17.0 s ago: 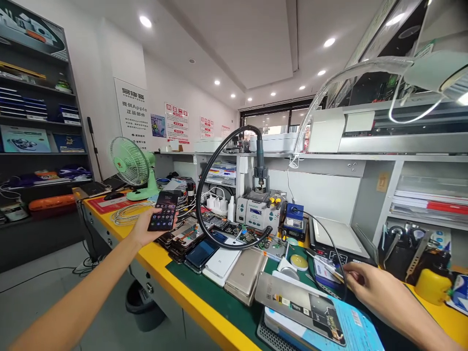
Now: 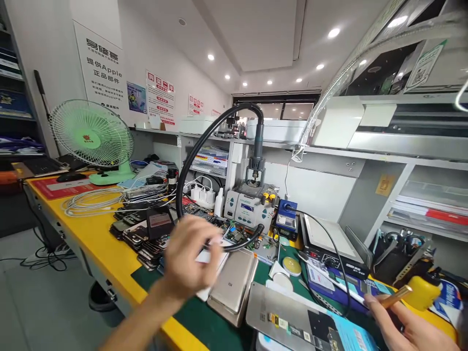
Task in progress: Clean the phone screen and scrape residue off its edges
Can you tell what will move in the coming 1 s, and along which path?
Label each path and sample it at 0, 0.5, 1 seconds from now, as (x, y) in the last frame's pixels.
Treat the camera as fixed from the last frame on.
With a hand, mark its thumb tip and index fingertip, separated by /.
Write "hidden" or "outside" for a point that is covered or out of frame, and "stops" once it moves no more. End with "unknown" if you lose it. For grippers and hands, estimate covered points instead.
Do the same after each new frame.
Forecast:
left hand: (213, 237)/(220, 235) (149, 222)/(156, 223) (144, 216)/(148, 219)

